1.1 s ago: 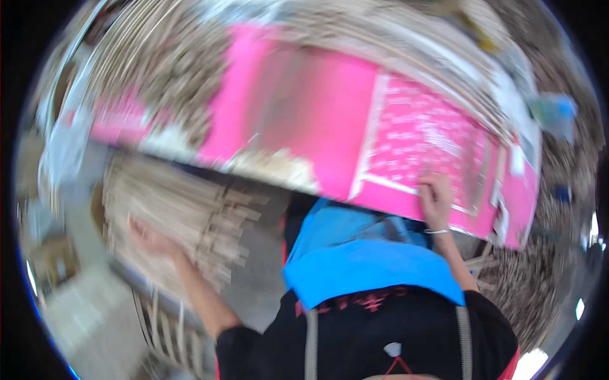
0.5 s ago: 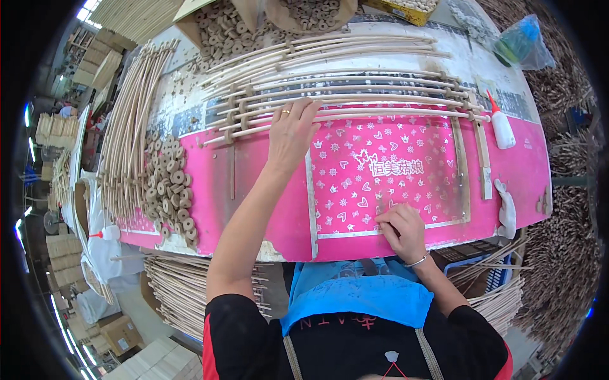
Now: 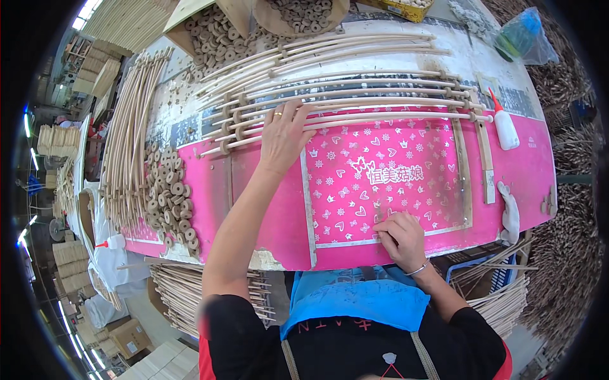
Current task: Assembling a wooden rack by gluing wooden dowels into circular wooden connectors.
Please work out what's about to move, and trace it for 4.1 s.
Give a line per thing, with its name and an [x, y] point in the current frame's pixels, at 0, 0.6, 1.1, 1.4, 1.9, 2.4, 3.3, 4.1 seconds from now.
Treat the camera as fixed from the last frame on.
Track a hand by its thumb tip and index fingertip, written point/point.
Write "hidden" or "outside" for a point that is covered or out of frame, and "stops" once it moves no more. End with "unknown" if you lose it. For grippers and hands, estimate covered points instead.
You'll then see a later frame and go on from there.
bunch of wooden dowels with round connectors: [344, 112] [344, 112] [344, 112] [362, 114] [361, 114] [225, 146] [205, 311] hidden
left hand: [312, 132]/[311, 107] [301, 136]/[302, 113] [300, 135]/[308, 102] [299, 136]/[312, 103] [297, 138]/[323, 109] [182, 258]/[173, 223] [210, 314]/[203, 312] [182, 302]/[176, 300]
right hand: [381, 232]/[380, 229] [373, 235]/[373, 229] [373, 235]/[373, 229] [373, 236]/[373, 229] [373, 235]/[374, 229] [382, 224]/[381, 222] [404, 201]/[400, 200] [392, 223]/[390, 221]

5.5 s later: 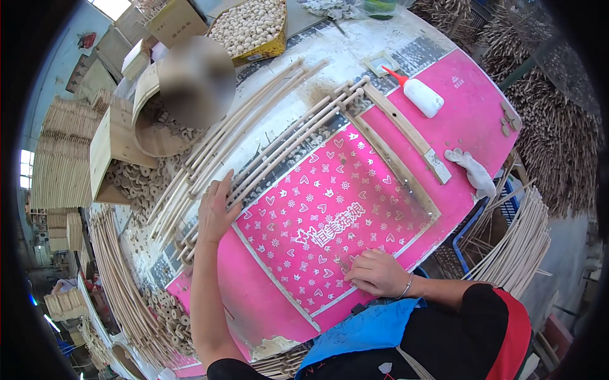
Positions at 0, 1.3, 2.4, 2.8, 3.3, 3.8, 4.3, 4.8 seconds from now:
bunch of wooden dowels with round connectors: [271, 155] outside hidden hidden hidden hidden hidden hidden
white cloth glove: [475, 173] [475, 173] [471, 157] [331, 113] [362, 155] [310, 271] [273, 342] [482, 143]
left hand: [238, 206]/[231, 171] outside [236, 367]/[225, 364] [270, 324]/[258, 315] [269, 322]/[256, 313] [282, 335]/[278, 331] [260, 360]/[250, 355] [236, 183]/[216, 153]
right hand: [355, 284]/[350, 278] [367, 233]/[363, 232] [468, 173]/[471, 157] [349, 127]/[339, 122] [381, 162]/[371, 155] [333, 272]/[319, 264] [285, 333]/[278, 334] [489, 159]/[487, 145]

